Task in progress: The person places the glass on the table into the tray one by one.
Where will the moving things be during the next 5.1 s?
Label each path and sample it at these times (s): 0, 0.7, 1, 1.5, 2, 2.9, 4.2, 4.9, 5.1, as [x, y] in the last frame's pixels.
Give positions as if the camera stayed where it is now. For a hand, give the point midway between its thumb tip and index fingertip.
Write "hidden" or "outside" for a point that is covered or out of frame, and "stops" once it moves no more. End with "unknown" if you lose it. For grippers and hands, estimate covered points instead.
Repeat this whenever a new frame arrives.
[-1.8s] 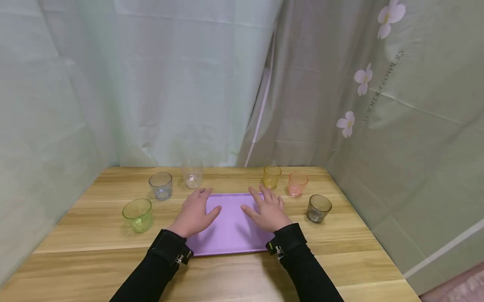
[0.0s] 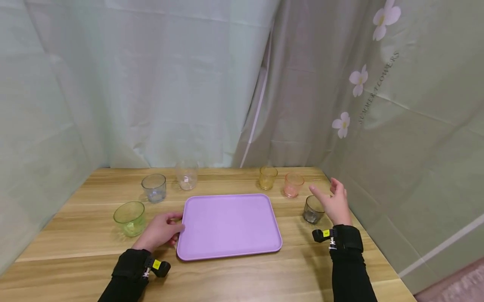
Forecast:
dark gray glass cup: [314, 210] [314, 210] [315, 209] [315, 209] [315, 208] [314, 208] [313, 203] [311, 198] [309, 196]
right hand: [316, 183] [312, 201] [309, 205] [307, 207] [306, 208] [305, 207] [304, 202] [303, 196] [301, 195]

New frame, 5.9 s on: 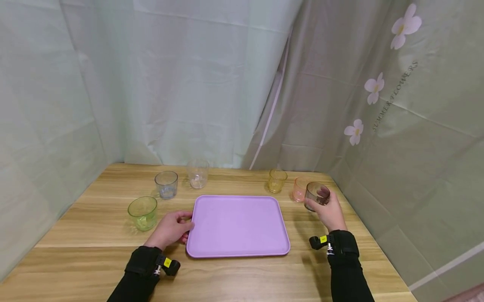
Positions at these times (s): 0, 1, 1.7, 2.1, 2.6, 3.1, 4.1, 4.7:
dark gray glass cup: [317, 196] [311, 194] [306, 192] [302, 192] [297, 191] [293, 190] [283, 190] [276, 190]
right hand: [306, 194] [301, 192] [296, 191] [292, 190] [287, 190] [283, 188] [273, 188] [267, 190]

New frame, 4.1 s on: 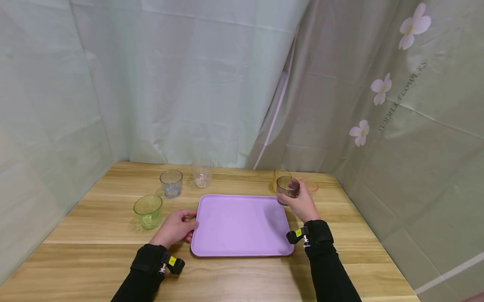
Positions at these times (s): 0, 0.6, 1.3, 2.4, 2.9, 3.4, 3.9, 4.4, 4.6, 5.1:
dark gray glass cup: [287, 190] [281, 190] [277, 189] [268, 186] [264, 186] [257, 186] [255, 186] [252, 186] [250, 185] [244, 185]
right hand: [277, 189] [271, 190] [267, 188] [258, 185] [252, 185] [247, 185] [243, 185] [240, 184] [239, 184] [233, 183]

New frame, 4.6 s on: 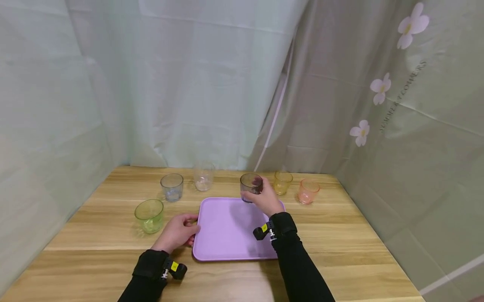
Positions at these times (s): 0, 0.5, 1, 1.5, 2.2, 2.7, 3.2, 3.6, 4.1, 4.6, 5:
dark gray glass cup: [251, 187] [245, 187] [240, 188] [236, 189] [229, 191] [225, 193] [219, 194] [216, 196] stops
right hand: [240, 186] [234, 186] [230, 186] [225, 187] [218, 189] [214, 191] [208, 193] [206, 195] stops

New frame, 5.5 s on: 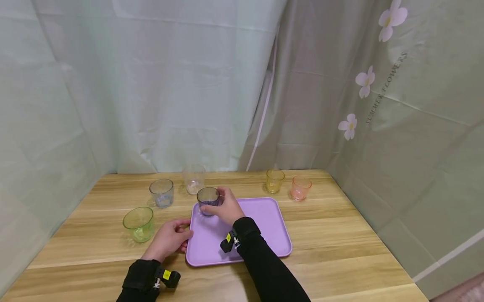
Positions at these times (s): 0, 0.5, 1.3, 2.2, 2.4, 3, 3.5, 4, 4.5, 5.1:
right hand: [202, 198] [207, 193] [222, 183] [247, 177] [253, 177] [271, 174] [279, 175] [288, 175] [294, 174] [300, 175]

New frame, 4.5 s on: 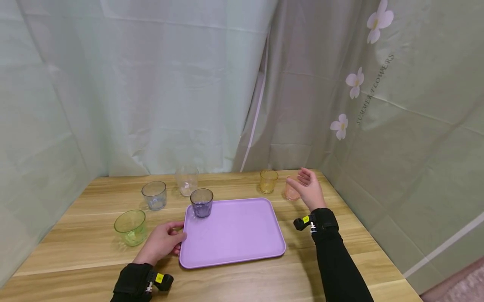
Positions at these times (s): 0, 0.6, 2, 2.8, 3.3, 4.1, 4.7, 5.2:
right hand: [288, 174] [294, 175] [291, 181] [285, 186] [286, 185] [285, 186] [288, 185] [289, 185]

